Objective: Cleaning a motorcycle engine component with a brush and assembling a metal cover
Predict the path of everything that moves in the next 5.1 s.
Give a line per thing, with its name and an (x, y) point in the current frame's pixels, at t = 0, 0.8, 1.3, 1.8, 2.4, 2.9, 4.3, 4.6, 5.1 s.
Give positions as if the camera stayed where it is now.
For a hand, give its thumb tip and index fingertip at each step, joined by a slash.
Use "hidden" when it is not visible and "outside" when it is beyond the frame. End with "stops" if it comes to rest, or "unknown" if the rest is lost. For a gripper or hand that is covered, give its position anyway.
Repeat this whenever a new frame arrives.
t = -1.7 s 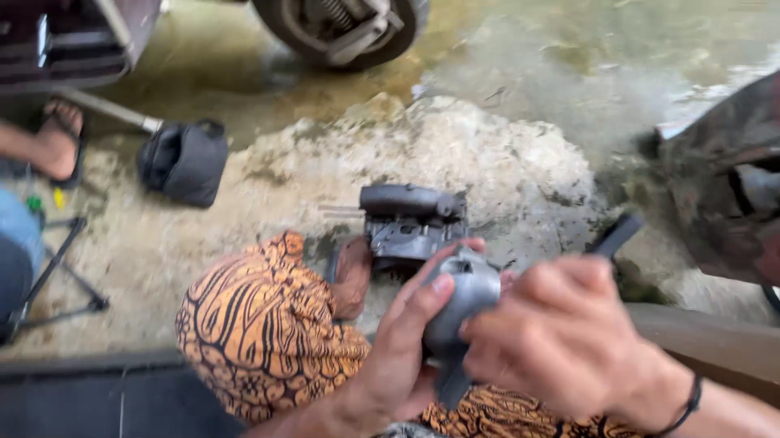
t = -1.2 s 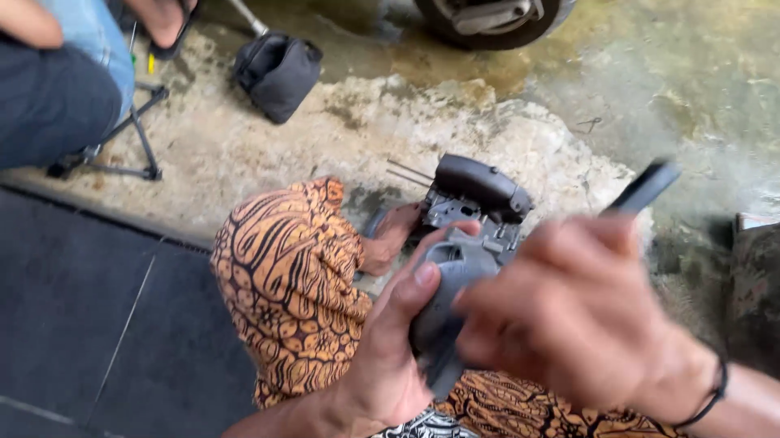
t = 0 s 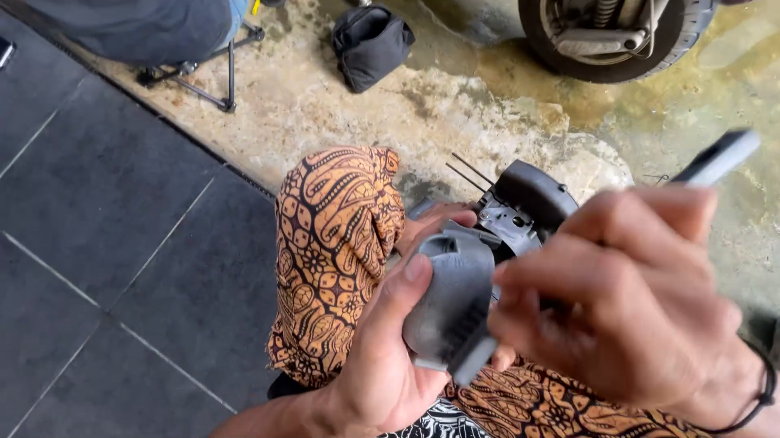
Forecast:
grey domed metal engine cover: (448, 298) (442, 305) (548, 292) (740, 341) outside outside (770, 280) (765, 267) (770, 257)
black cleaning brush: (585, 262) (556, 313) (569, 360) outside outside outside outside outside (768, 333)
left hand: (422, 259)/(471, 225) (404, 275)/(460, 240) (536, 254)/(576, 231) (765, 297)/outside outside outside outside outside outside
right hand: (491, 274)/(513, 268) (453, 341)/(463, 337) (569, 330)/(585, 351) outside outside outside outside outside (772, 379)/outside

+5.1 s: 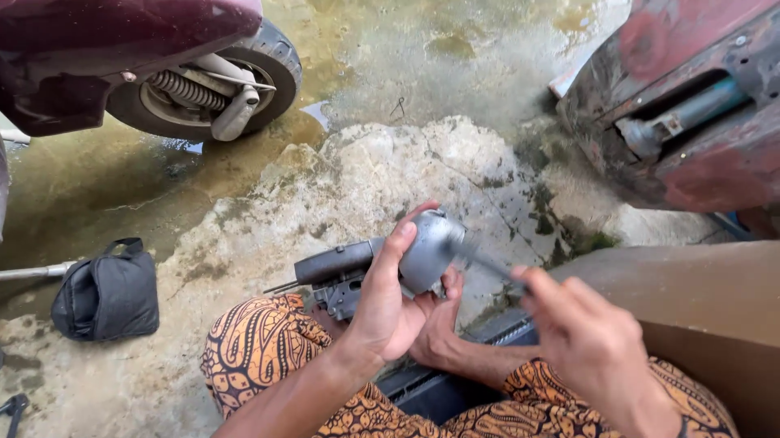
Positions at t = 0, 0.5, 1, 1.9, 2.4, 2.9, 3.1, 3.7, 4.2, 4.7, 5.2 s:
grey domed metal engine cover: (429, 252) (429, 257) (429, 262) (424, 267) (417, 260) (423, 253) (430, 258) (410, 251) (415, 261) (449, 258) (465, 263)
black cleaning brush: (497, 271) (483, 295) (457, 317) (483, 303) (456, 318) (462, 312) (473, 311) (483, 255) (438, 319) (514, 276) (534, 238)
left hand: (413, 228)/(436, 207) (411, 229)/(435, 209) (413, 240)/(437, 218) (398, 239)/(429, 223) (390, 238)/(420, 216) (397, 227)/(422, 208) (405, 231)/(436, 213) (386, 227)/(406, 207) (394, 251)/(405, 244) (396, 254)/(431, 229) (424, 279)/(428, 245)
right hand: (532, 301)/(520, 272) (515, 327)/(506, 292) (496, 345)/(483, 314) (508, 319)/(496, 296) (489, 342)/(478, 310) (513, 323)/(492, 300) (506, 312)/(496, 291) (485, 287)/(478, 292) (439, 340)/(430, 333) (447, 299)/(477, 251) (491, 267)/(492, 236)

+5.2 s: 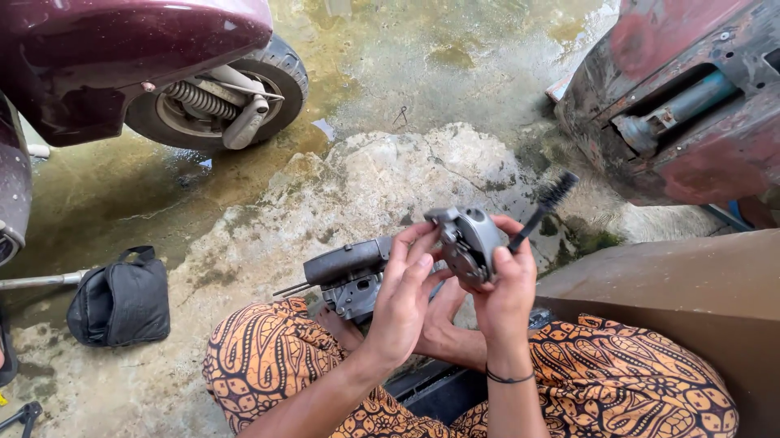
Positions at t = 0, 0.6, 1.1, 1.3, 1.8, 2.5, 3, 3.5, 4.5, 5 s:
grey domed metal engine cover: (468, 246) (429, 275) (429, 268) (430, 264) (414, 261) (423, 269) (419, 269) (422, 271) (421, 272) (431, 273)
black cleaning brush: (533, 221) (463, 230) (468, 275) (461, 265) (458, 268) (461, 271) (458, 272) (465, 280) (467, 282) (474, 279)
left hand: (429, 259)/(432, 229) (380, 244)/(437, 240) (391, 233)/(427, 223) (390, 226)/(425, 220) (378, 220)/(416, 218) (390, 230)/(431, 227) (386, 231)/(423, 228) (390, 231)/(427, 230) (383, 231)/(423, 229) (400, 231)/(438, 230)
right hand: (493, 250)/(493, 223) (466, 262)/(446, 260) (499, 311)/(490, 275) (488, 307)/(480, 263) (496, 312)/(476, 259) (498, 312)/(479, 259) (492, 315)/(476, 266) (505, 327)/(487, 273) (510, 330)/(494, 275) (518, 328)/(498, 273)

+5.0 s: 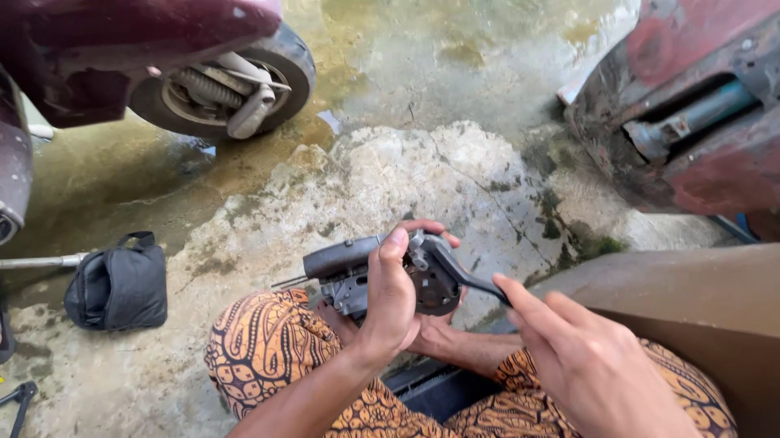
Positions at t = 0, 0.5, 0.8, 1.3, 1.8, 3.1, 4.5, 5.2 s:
grey domed metal engine cover: (433, 275) (436, 278) (431, 276) (429, 279) (433, 280) (444, 286) (686, 390) (551, 339)
black cleaning brush: (475, 282) (471, 277) (466, 280) (471, 290) (479, 289) (483, 287) (740, 429) (600, 358)
left hand: (403, 230)/(442, 231) (404, 231)/(446, 233) (399, 231)/(438, 233) (399, 238)/(437, 239) (401, 234)/(440, 236) (415, 237)/(456, 242) (680, 328)/(706, 349) (529, 281)/(565, 290)
right hand: (518, 334)/(500, 278) (500, 325)/(488, 270) (498, 329)/(486, 275) (516, 342)/(498, 285) (522, 338)/(505, 283) (523, 338)/(505, 278) outside (662, 424)/(644, 363)

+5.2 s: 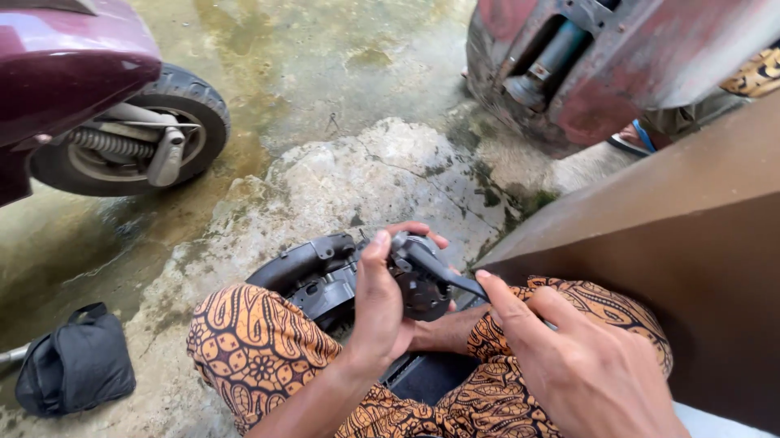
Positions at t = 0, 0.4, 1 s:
grey domed metal engine cover: (420, 279) (334, 295) (302, 280)
black cleaning brush: (461, 282) (373, 256) (351, 243)
left hand: (385, 231)/(425, 232) (312, 237)/(353, 242) (286, 222)/(328, 239)
right hand: (523, 324)/(490, 274) (430, 260)/(383, 242) (409, 250)/(362, 235)

